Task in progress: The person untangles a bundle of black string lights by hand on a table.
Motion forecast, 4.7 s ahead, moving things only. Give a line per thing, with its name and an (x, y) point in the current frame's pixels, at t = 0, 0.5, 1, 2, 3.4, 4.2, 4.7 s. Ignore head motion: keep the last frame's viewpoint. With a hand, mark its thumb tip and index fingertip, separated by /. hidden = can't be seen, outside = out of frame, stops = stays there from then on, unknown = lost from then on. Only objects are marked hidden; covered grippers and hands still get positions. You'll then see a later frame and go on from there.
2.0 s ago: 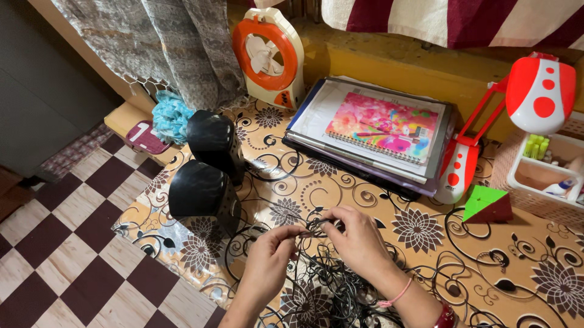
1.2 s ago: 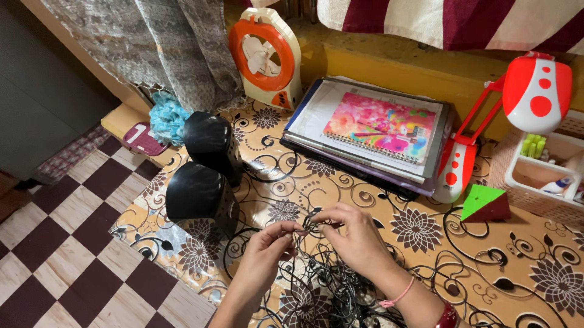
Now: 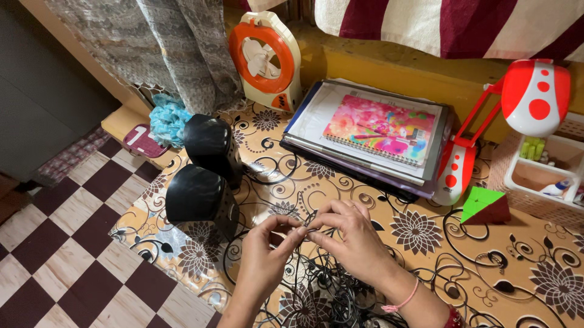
left hand: (303, 230)/(300, 227) (305, 235)/(303, 240) (288, 223)/(286, 227) (294, 222)/(298, 214) (273, 239)/(284, 210) (262, 223)/(271, 240) (280, 221)/(275, 195)
right hand: (312, 238)/(314, 230) (313, 234)/(314, 223) (316, 224)/(320, 221) (327, 224)/(326, 221) (322, 228)/(322, 224) (339, 234)/(339, 232) (329, 223)/(325, 224)

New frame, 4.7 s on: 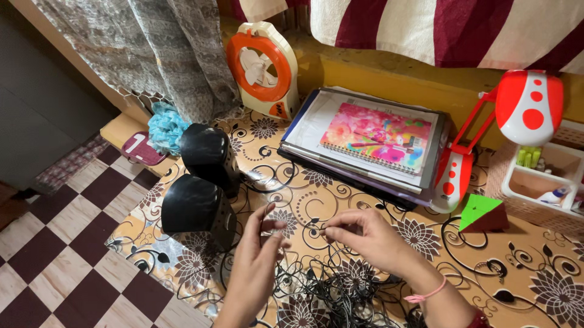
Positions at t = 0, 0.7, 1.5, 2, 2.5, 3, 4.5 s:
black string lights bundle: (332, 290) (333, 292) (335, 296) (336, 296) (320, 296) (308, 290) (323, 289)
left hand: (277, 232)/(272, 205) (288, 221)/(296, 215) (325, 254)/(316, 242) (333, 245)/(334, 255) (262, 205)/(273, 201) (234, 208)/(248, 207) (292, 232)/(272, 191)
right hand: (327, 233)/(323, 234) (321, 227)/(319, 224) (311, 211)/(310, 219) (317, 203)/(307, 197) (299, 267)/(290, 261) (288, 250)/(290, 257) (316, 216)/(311, 213)

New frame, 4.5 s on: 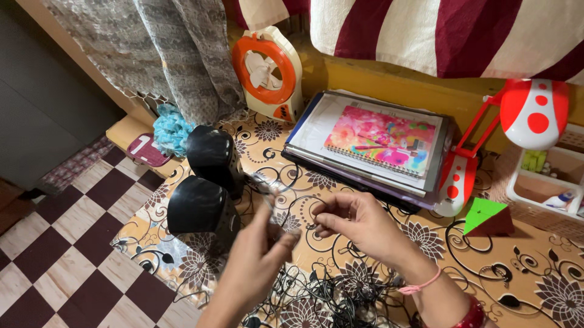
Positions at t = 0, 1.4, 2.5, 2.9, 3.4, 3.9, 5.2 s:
left hand: (296, 234)/(276, 193) (305, 233)/(307, 240) (238, 197)/(253, 204) (270, 216)/(276, 221) (296, 229)/(298, 224) (245, 199)/(258, 205) (283, 212)/(286, 220)
right hand: (320, 218)/(315, 215) (308, 225)/(302, 223) (312, 239)/(309, 237) (311, 231)/(306, 234) (304, 250)/(300, 244) (317, 244)/(314, 237) (305, 251)/(306, 245)

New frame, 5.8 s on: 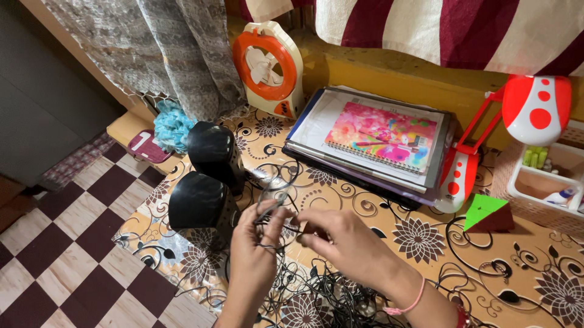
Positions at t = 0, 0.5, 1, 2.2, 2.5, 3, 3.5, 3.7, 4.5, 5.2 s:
black string lights bundle: (323, 290) (322, 284) (322, 285) (272, 290) (269, 290) (280, 286) (216, 194) (212, 182) (151, 185) (164, 177)
left hand: (282, 213)/(281, 206) (259, 211)/(267, 214) (267, 213)/(275, 212) (266, 207)/(272, 207) (263, 219)/(271, 220) (237, 209)/(250, 208) (217, 177)/(234, 173) (214, 182)/(233, 179) (167, 180)/(195, 182) (160, 176)/(194, 184)
right hand: (304, 241)/(299, 225) (318, 236)/(321, 235) (327, 226)/(330, 223) (283, 284)/(277, 262) (310, 285)/(269, 272) (332, 266)/(309, 251) (329, 286)/(330, 268) (356, 266)/(347, 259) (330, 259)/(332, 250) (280, 276)/(283, 270)

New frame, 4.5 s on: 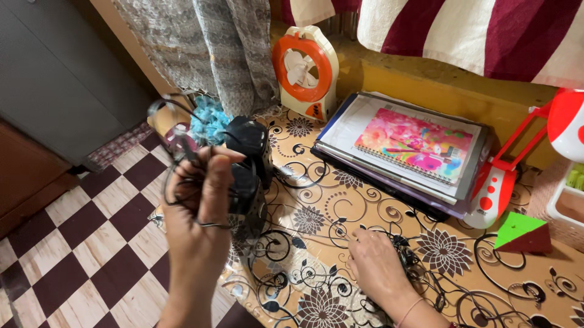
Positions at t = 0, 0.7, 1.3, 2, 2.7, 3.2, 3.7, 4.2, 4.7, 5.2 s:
black string lights bundle: (193, 169) (206, 162) (299, 207) (262, 180) (310, 200) (315, 205) (283, 192) (251, 178) (320, 199) (294, 187)
left hand: (219, 160)/(239, 166) (213, 156)/(240, 167) (306, 201)/(315, 202) (263, 165)/(279, 181) (323, 204)/(320, 213) (324, 213)/(327, 214) (292, 183)/(307, 194) (256, 169)/(272, 170) (323, 218)/(325, 210) (310, 186)/(314, 189)
right hand: (351, 262)/(353, 253) (301, 271)/(303, 266) (322, 211)/(322, 204) (344, 231)/(342, 233) (331, 203)/(338, 199) (332, 221)/(341, 194) (330, 228)/(328, 218) (342, 215)/(337, 213) (343, 199)/(336, 192) (320, 240)/(323, 238)

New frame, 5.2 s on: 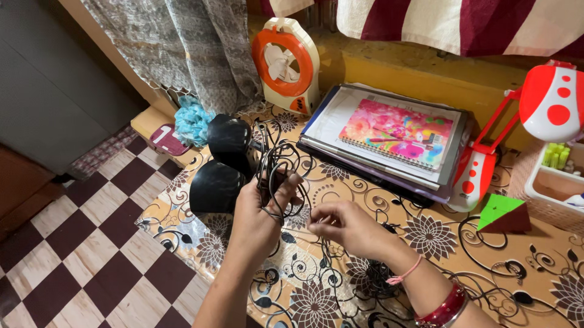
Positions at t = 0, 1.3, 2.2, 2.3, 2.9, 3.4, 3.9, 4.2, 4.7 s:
black string lights bundle: (277, 180) (276, 185) (286, 190) (283, 189) (265, 188) (264, 188) (262, 201) (269, 209) (313, 212)
left hand: (292, 178)/(297, 181) (302, 195)/(297, 194) (295, 203)/(294, 207) (290, 202)/(293, 198) (278, 192)/(284, 195) (280, 192)/(284, 193) (275, 210)/(279, 213) (283, 215)/(283, 216) (295, 236)/(300, 207)
right hand: (306, 232)/(309, 230) (319, 222)/(318, 219) (323, 205)/(321, 202) (314, 225)/(322, 219) (317, 233)/(317, 226) (322, 228)/(321, 222) (328, 224)/(329, 220) (325, 229)/(324, 224) (299, 244)/(307, 181)

